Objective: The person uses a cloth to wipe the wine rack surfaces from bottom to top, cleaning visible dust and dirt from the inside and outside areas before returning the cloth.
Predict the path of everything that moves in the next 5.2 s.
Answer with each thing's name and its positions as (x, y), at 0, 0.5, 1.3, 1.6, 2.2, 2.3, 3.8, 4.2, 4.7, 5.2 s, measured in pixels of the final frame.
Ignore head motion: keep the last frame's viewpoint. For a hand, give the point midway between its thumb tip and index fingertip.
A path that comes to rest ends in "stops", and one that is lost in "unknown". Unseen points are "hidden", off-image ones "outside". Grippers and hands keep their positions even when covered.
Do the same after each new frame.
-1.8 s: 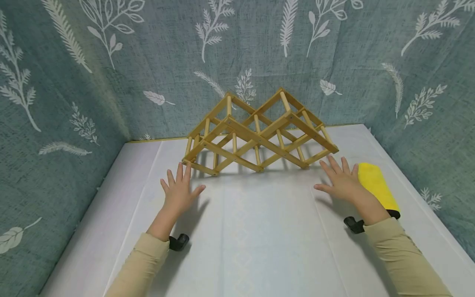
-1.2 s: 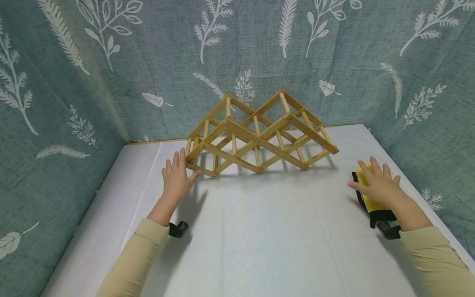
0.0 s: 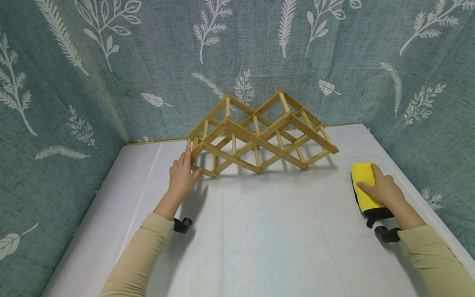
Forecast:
yellow cloth with black trim: (370, 191) (363, 187) (343, 156) (339, 156) (334, 155) (332, 155) (329, 154) (320, 151) (308, 141) (292, 131)
right hand: (359, 172) (356, 168) (337, 141) (337, 141) (328, 140) (327, 140) (329, 141) (321, 137) (306, 127) (290, 116)

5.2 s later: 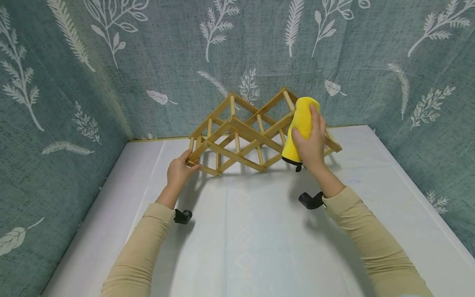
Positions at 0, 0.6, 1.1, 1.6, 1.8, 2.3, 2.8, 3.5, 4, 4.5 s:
yellow cloth with black trim: (300, 130) (334, 138) (334, 155) (324, 148) (319, 145) (312, 140) (297, 130) (293, 144) (308, 174) (294, 171)
right hand: (296, 116) (333, 123) (331, 141) (321, 134) (317, 131) (309, 125) (294, 117) (290, 129) (304, 160) (292, 158)

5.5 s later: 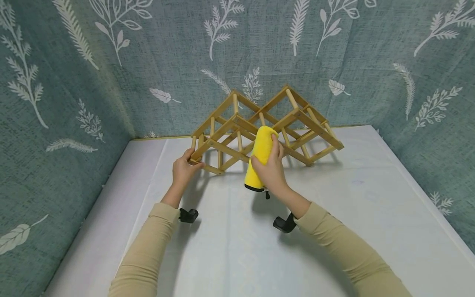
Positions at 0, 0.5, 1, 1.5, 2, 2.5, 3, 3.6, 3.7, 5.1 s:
yellow cloth with black trim: (260, 158) (239, 148) (260, 165) (312, 182) (293, 175) (276, 166) (257, 156) (236, 146) (241, 150) (242, 178)
right hand: (256, 144) (235, 134) (254, 149) (306, 169) (290, 162) (272, 151) (253, 140) (231, 130) (234, 133) (236, 163)

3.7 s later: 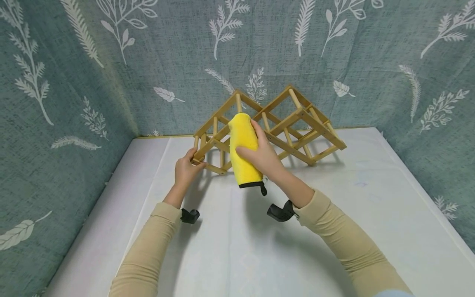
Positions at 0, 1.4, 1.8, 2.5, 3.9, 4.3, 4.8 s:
yellow cloth with black trim: (245, 150) (245, 178) (230, 171) (215, 164) (275, 183) (260, 182) (242, 175)
right hand: (238, 133) (239, 163) (223, 156) (208, 148) (267, 169) (254, 169) (236, 161)

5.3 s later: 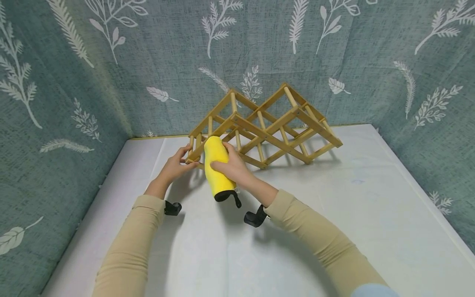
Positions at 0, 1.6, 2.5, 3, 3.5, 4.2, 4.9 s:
yellow cloth with black trim: (218, 167) (321, 172) (325, 169) (327, 168) (325, 169) (273, 181) (290, 173)
right hand: (211, 152) (315, 159) unknown

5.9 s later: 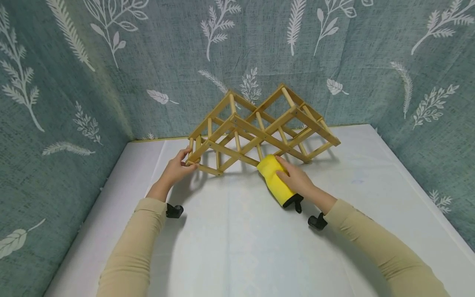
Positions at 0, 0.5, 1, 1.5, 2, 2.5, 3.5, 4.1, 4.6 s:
yellow cloth with black trim: (277, 180) (277, 181) (278, 179) (298, 176) (279, 180) (298, 175) (324, 155) (313, 160) (320, 157)
right hand: (269, 165) (267, 173) (272, 170) (289, 166) (272, 172) (289, 166) (315, 146) (306, 150) (313, 149)

